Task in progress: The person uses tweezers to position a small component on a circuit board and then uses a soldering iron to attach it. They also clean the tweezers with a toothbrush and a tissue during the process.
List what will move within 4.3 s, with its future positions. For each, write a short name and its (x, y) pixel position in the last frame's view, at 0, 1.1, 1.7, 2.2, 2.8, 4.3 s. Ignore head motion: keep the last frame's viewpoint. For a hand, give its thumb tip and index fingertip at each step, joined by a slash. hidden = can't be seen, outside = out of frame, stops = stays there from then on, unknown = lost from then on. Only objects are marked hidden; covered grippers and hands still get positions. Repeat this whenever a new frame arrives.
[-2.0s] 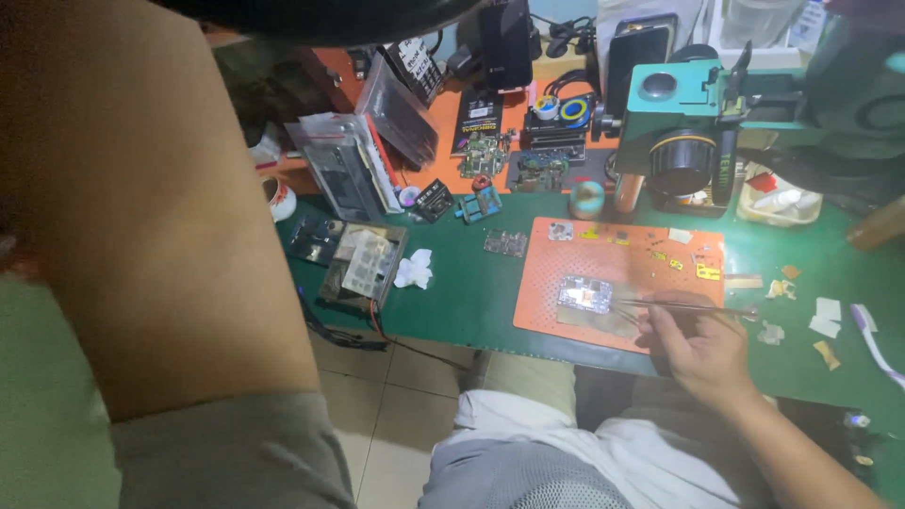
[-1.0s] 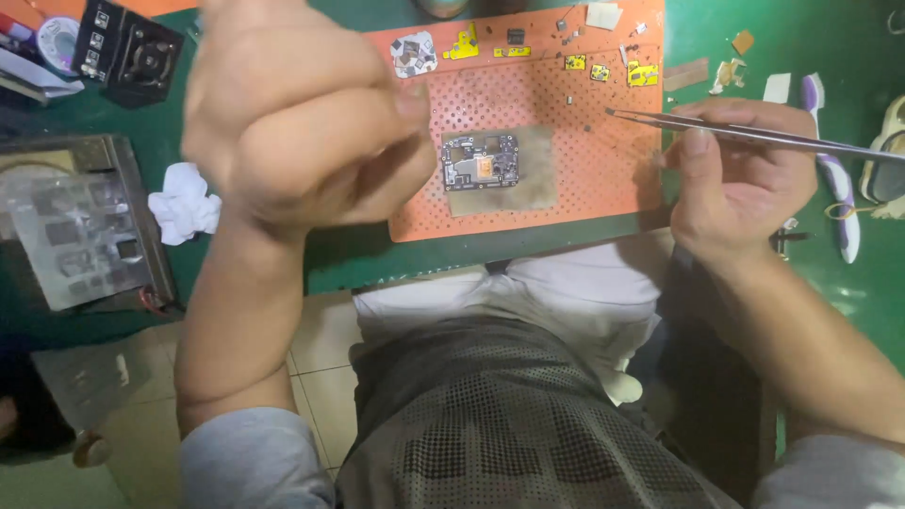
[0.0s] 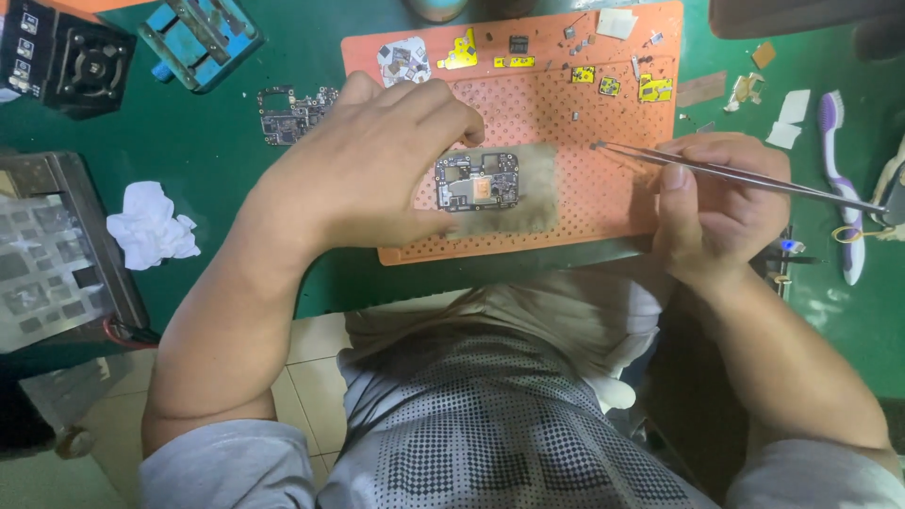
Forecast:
metal tweezers: (735, 174) (650, 224) (656, 188) (640, 247) (582, 262) outside
phone circuit board with silver shield and copper patch: (477, 181) (475, 180) (478, 179) (480, 173) (450, 138) (468, 141)
tiny electronic component: (595, 144) hidden (574, 116) (547, 175) (508, 186) (504, 197)
left hand: (458, 231)/(465, 145) (442, 218)/(463, 154) (447, 218)/(467, 156) (447, 199)/(475, 146) (417, 173)/(441, 103) (492, 220)/(449, 222)
right hand: (677, 165)/(701, 157) (609, 181)/(609, 174) (616, 161)/(628, 156) (594, 215)/(606, 219) (548, 241)/(555, 244) (836, 175)/(865, 162)

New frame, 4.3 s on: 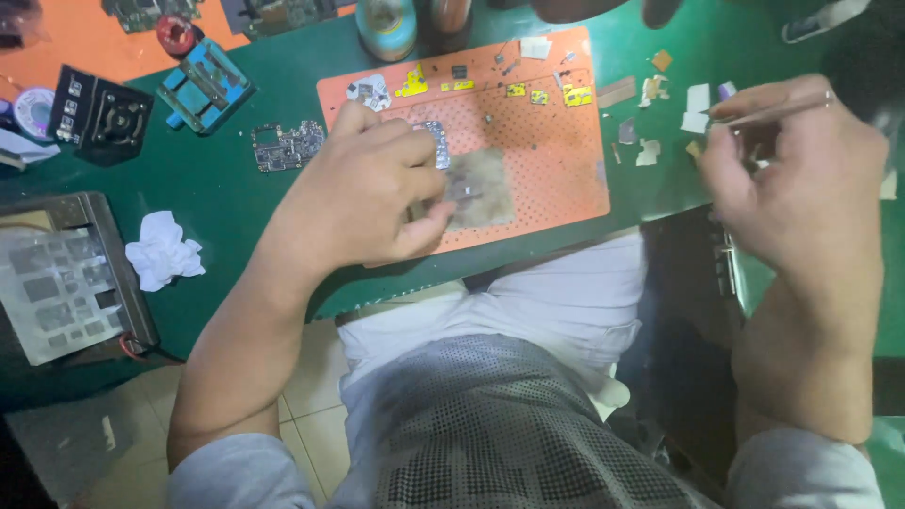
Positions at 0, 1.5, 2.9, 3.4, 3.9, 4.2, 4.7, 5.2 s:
metal tweezers: (771, 113) (762, 78) (738, 86) stops
phone circuit board with silver shield and copper patch: (424, 144) (418, 163) stops
round spool of desoldering wick: (37, 110) (37, 110) (37, 110) (37, 110) (37, 110) (37, 110) (44, 111) outside
left hand: (447, 201)/(412, 206) (374, 183)/(380, 147) (401, 315)/(369, 340) (392, 323)/(359, 345) (381, 306)/(349, 336) (285, 266)/(265, 283) (48, 143)/(20, 113) outside
right hand: (720, 134)/(737, 120) (766, 116)/(752, 130) outside unknown

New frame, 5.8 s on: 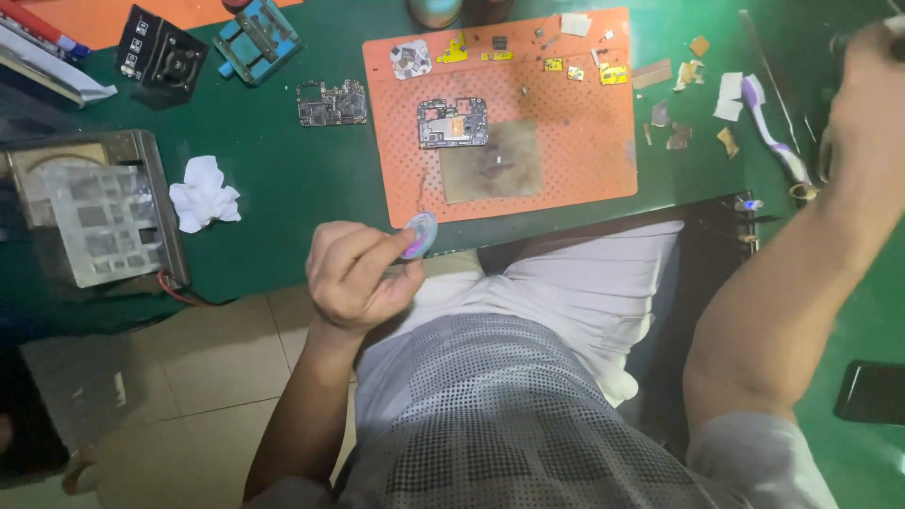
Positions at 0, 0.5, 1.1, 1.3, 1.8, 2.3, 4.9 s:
round spool of desoldering wick: (419, 236) (414, 244) (426, 236) (432, 232) (431, 230) (433, 235) (476, 244)
white flux syringe: (764, 105) (644, 210) (535, 172) (523, 159) (516, 152) (521, 148) outside
left hand: (408, 245)/(407, 239) (419, 253)/(404, 242) (429, 244)/(418, 246) (427, 242)/(419, 249) (432, 233)/(419, 244) (433, 241)/(420, 250) (474, 262)/(469, 261)
right hand: (878, 46)/(867, 76) (662, 238)/(640, 216) (532, 197)/(543, 166) (526, 180)/(535, 160) (525, 175)/(528, 158) (535, 172)/(537, 156) unknown

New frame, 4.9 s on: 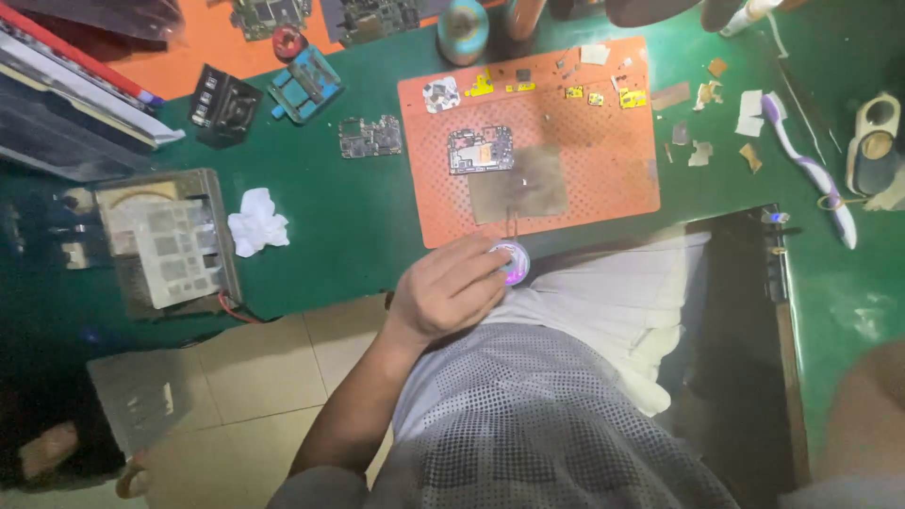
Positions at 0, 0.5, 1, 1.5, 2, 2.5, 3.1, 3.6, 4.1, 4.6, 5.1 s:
round spool of desoldering wick: (509, 262) (520, 242) (519, 237) stops
corded soldering iron with green grip: hidden (620, 251) (586, 228) (582, 227) stops
left hand: (508, 277)/(503, 276) (514, 252)/(510, 258) (517, 248)/(507, 255) (516, 242)/(510, 253) stops

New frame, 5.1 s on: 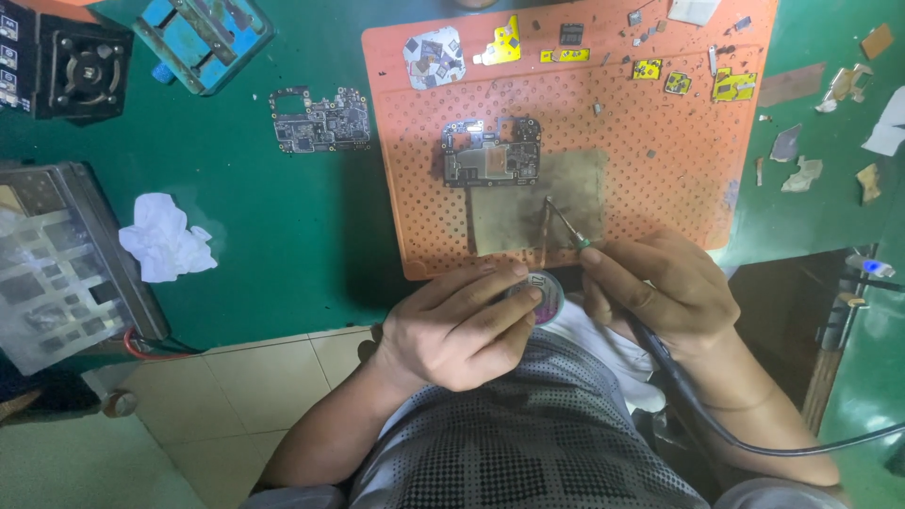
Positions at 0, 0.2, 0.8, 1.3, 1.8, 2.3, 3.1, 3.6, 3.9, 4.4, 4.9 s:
tiny electronic component: (548, 202) (548, 202) (548, 202) (548, 202) (548, 202) (548, 202) (548, 202) (548, 202) (548, 202) (548, 202) (528, 211)
round spool of desoldering wick: (540, 298) (541, 296) (540, 298) (539, 306) (525, 319) (511, 317) (515, 312) (507, 317) (506, 319) (490, 323) (495, 318)
corded soldering iron with green grip: (622, 296) (622, 295) (620, 295) (622, 302) (623, 311) (626, 312) (612, 309) (607, 310) (614, 310) (603, 310) (606, 305)
left hand: (535, 310)/(524, 320) (534, 309)/(526, 318) (536, 311)/(525, 320) (535, 318)/(524, 325) (520, 336)/(506, 342) (516, 345)/(493, 338) (513, 313)/(501, 333) (505, 319)/(493, 341) (504, 321)/(491, 340) (493, 327)/(485, 340) (473, 330)/(499, 337)
right hand: (583, 267)/(587, 257) (587, 269)/(587, 255) (580, 268)/(586, 260) (583, 276)/(587, 269) (578, 294)/(587, 276) (582, 307)/(588, 282) (579, 284)/(567, 285) (573, 287)/(559, 284) (581, 285)/(569, 283) (574, 294)/(560, 283) (572, 292)/(563, 275)

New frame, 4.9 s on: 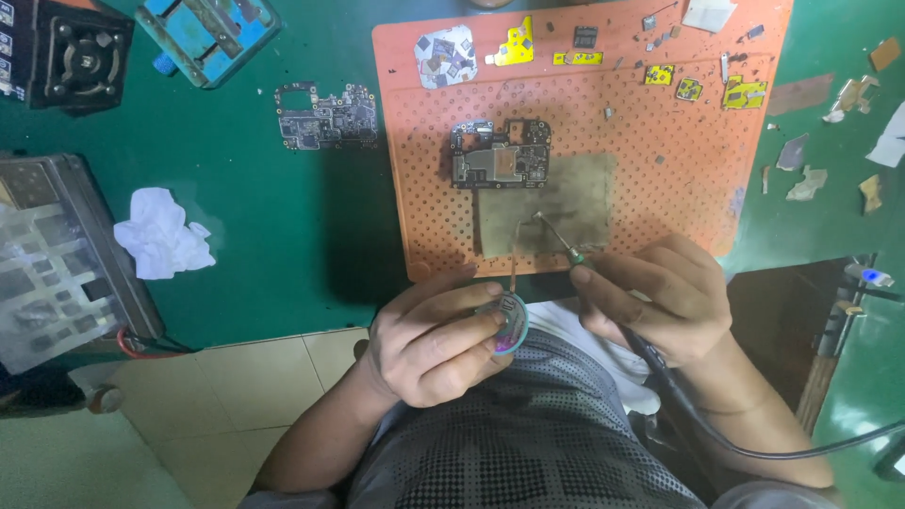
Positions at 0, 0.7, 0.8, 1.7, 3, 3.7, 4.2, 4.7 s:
round spool of desoldering wick: (509, 324) (520, 320) (525, 319) (532, 298) (525, 321) (512, 339) (507, 343) (305, 286)
corded soldering iron with green grip: (617, 311) (621, 310) (638, 309) (623, 299) (639, 307) (621, 315) (656, 309) (753, 324)
left hand: (488, 335)/(512, 342) (508, 337)/(508, 345) (522, 343)/(503, 341) (525, 318)/(517, 322) (516, 339)/(501, 348) (515, 356)/(495, 359) (517, 370)/(485, 368) (312, 296)/(316, 318)
right hand: (582, 297)/(574, 279) (590, 295)/(584, 277) (601, 295)/(603, 276) (586, 274)/(585, 267) (608, 290)/(609, 273) (588, 317)/(586, 283) (631, 288)/(632, 255) (735, 316)/(746, 265)

